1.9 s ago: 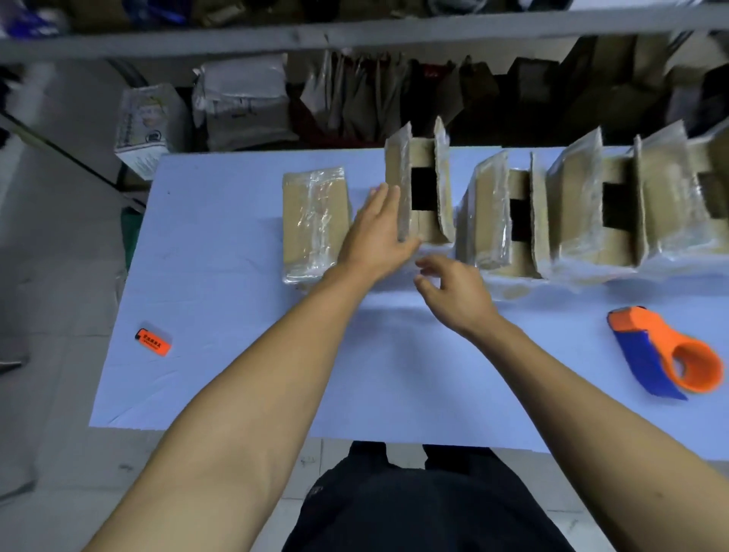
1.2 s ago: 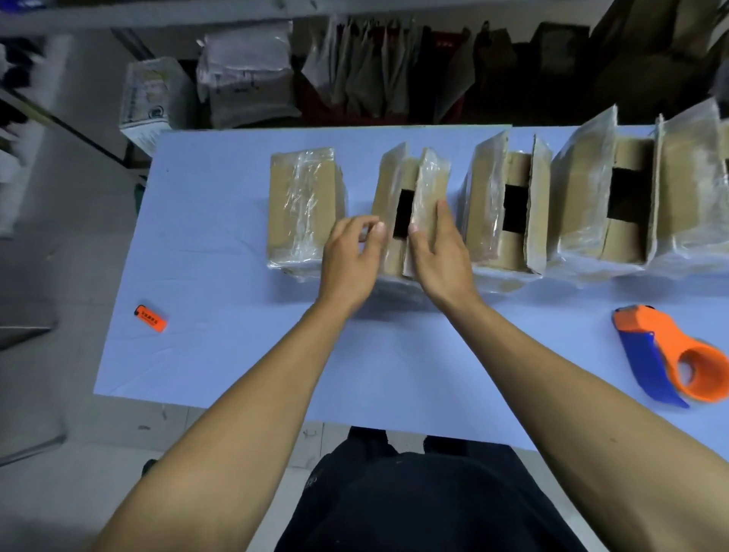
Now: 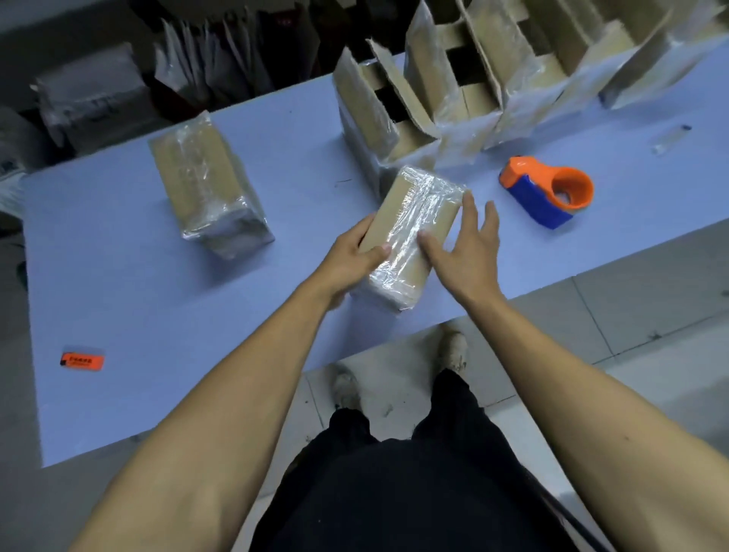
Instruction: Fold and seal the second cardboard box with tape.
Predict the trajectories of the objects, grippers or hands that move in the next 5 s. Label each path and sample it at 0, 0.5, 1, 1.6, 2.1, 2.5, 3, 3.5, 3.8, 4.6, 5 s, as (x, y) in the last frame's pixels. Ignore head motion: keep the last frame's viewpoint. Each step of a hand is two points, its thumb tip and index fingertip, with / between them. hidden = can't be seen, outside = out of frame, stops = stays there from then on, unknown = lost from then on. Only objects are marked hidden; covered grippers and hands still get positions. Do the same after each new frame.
small cardboard box with clear tape: (409, 239) (445, 225) (465, 211) (463, 223) (459, 240) (467, 240) (467, 240) (463, 240) (471, 241) (482, 228) (489, 228)
orange and blue tape dispenser: (546, 191) (546, 191) (545, 185) (538, 153) (450, 190) (456, 187) (455, 188) (463, 200) (468, 200) (547, 199) (564, 207)
left hand: (390, 251)/(392, 223) (409, 217)/(373, 219) (427, 213)/(417, 204) (429, 210)/(407, 206) (421, 212)/(400, 201) (401, 181)/(421, 203) (363, 197)/(375, 203) (395, 235)/(388, 240) (369, 222)/(387, 237) (402, 210)/(414, 223) (415, 205)/(391, 181)
right hand: (424, 231)/(468, 196) (487, 200)/(512, 210) (541, 208)/(550, 176) (541, 179)/(566, 151) (473, 207)/(470, 177) (477, 207)/(471, 169) (481, 212)/(478, 177) (486, 215)/(483, 185) (487, 213)/(484, 183) (578, 217)/(569, 184) (594, 226)/(587, 191)

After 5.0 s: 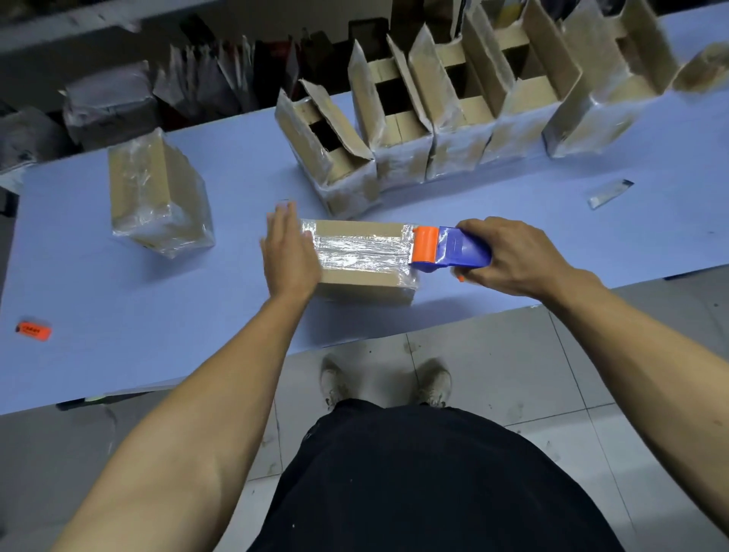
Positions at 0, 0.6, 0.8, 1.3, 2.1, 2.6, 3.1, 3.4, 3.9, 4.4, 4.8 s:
small cardboard box with clear tape: (358, 259) (364, 258) (364, 256) (371, 274) (393, 289) (387, 288) (387, 288) (385, 284) stops
orange and blue tape dispenser: (453, 248) (485, 264) (451, 261) (448, 256) (436, 205) (414, 198) (440, 208) (436, 216) (437, 218) (472, 222) (467, 226)
left hand: (305, 230)/(290, 206) (404, 236)/(394, 216) (404, 236)/(398, 222) (401, 229)/(388, 212) (369, 222)/(350, 207) (367, 190)/(379, 200) (332, 209)/(340, 227) (346, 218)/(354, 234) (384, 210)/(379, 228) stops
right hand: (459, 269)/(458, 236) (494, 285)/(497, 259) (473, 272)/(470, 255) (475, 267)/(474, 250) (438, 230)/(447, 194) (415, 224)/(421, 179) (444, 232)/(448, 201) (440, 238)/(444, 203) (440, 239)/(444, 205) (477, 247)/(480, 214) (469, 244)/(477, 212)

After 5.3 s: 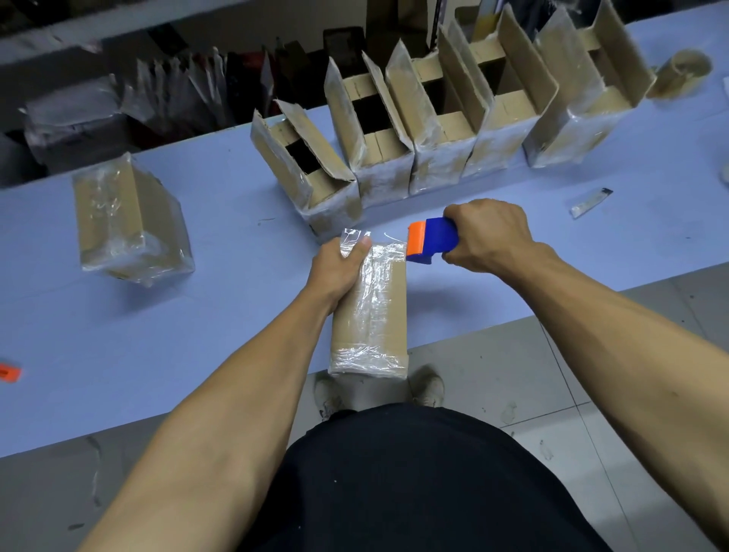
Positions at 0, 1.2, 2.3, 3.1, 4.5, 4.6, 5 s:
small cardboard box with clear tape: (370, 307) (357, 329) (261, 306) (252, 306) (304, 335) stops
orange and blue tape dispenser: (435, 238) (406, 257) (406, 257) (406, 257) (406, 257) (401, 253) (392, 249)
left hand: (366, 235)/(366, 252) (323, 268)/(317, 271) (244, 263)/(236, 262) (220, 271)/(214, 282) (304, 275)/(295, 268) (301, 277)/(293, 274) (302, 279)/(294, 275)
right hand: (455, 248)/(455, 225) (383, 268)/(369, 266) (282, 246)/(290, 241) (285, 284)/(298, 268) (329, 253)/(333, 276) (369, 254)/(378, 254) (401, 275)/(396, 248)

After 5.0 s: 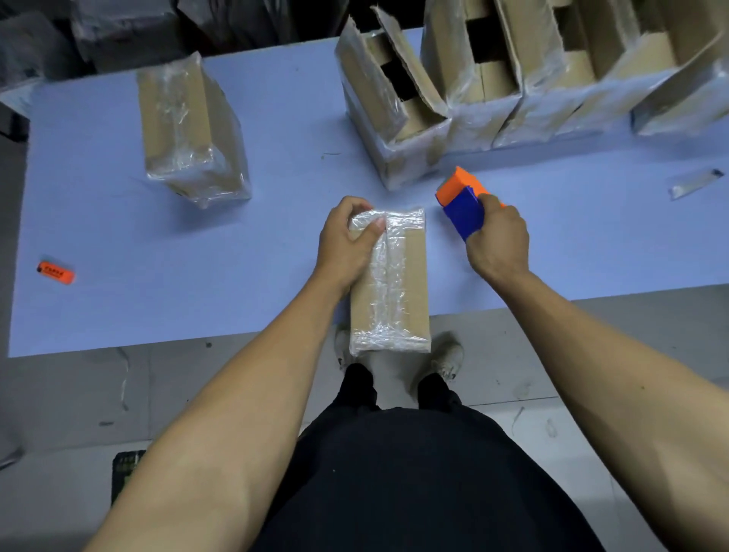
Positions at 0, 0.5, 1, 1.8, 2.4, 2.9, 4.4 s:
orange and blue tape dispenser: (468, 205) (448, 170) (435, 139) (445, 197) (445, 205) (492, 214) (463, 213)
left hand: (381, 221)/(372, 215) (365, 161)/(368, 156) (373, 124)/(388, 137) (333, 203)/(337, 225) (378, 194)/(378, 229) (378, 207)/(380, 230) (369, 212)/(352, 213)
right hand: (485, 232)/(482, 202) (438, 210)/(468, 170) (425, 180)/(447, 139) (451, 230)/(461, 201) (449, 238)/(465, 209) (501, 245)/(518, 221) (436, 210)/(419, 207)

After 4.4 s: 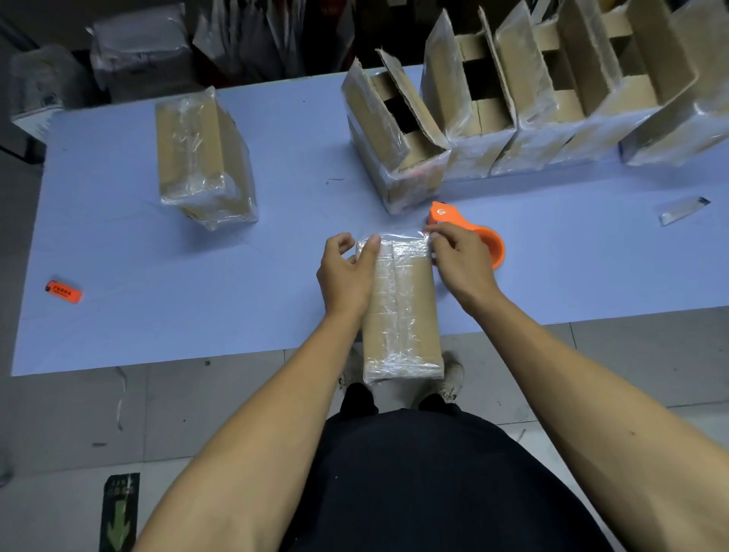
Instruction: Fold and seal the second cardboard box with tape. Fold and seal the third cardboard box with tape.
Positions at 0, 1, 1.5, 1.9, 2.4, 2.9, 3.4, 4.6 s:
small cardboard box with clear tape: (400, 305) (346, 241) (344, 230) (328, 209) (282, 138) (274, 124) (278, 129) (278, 129)
small cardboard box with clear tape: (395, 131) (395, 131) (395, 131) (395, 131) (395, 131) (395, 131) (393, 130) (368, 186)
left hand: (373, 237)/(356, 238) (321, 205)/(300, 189) (325, 204)/(306, 187) (316, 241)/(303, 221) (267, 157)/(250, 150) (263, 140)/(256, 116) (420, 138)/(404, 109) (370, 203)/(352, 158)
right hand: (437, 236)/(421, 233) (351, 202)/(364, 184) (348, 216)/(366, 177) (345, 233)/(348, 207) (298, 143)/(315, 132) (303, 136)/(317, 123) (426, 166)/(416, 159) (387, 183)/(398, 160)

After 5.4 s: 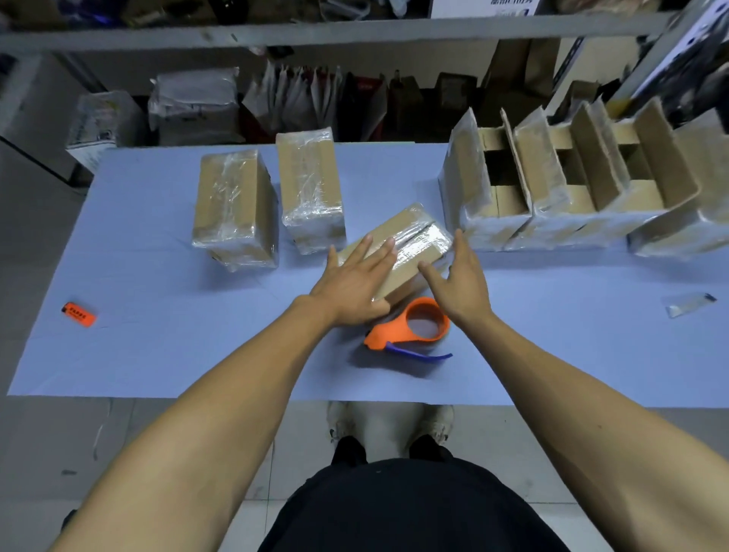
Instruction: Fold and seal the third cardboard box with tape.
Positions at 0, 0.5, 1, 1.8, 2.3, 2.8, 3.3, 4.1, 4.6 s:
small cardboard box with clear tape: (393, 256) (393, 259) (394, 267) (392, 285) (402, 310) (402, 307) (398, 314) stops
orange and blue tape dispenser: (409, 331) (408, 329) (468, 325) (475, 301) (459, 256) (419, 243) (406, 259) (415, 273) (425, 273)
left hand: (382, 299)/(392, 247) (380, 309)/(392, 252) (361, 301)/(389, 252) (352, 308)/(386, 257) (350, 317)/(396, 275) (384, 315)/(382, 266) (340, 236)/(362, 261) (312, 267)/(321, 279) (365, 290)/(350, 291)
right hand: (422, 263)/(452, 236) (407, 345)/(398, 302) (478, 343)/(460, 298) (492, 325)/(489, 291) (467, 286)/(478, 252) (429, 273)/(442, 252) (412, 288)/(416, 258) (427, 295)/(437, 269) (432, 292)/(444, 264)

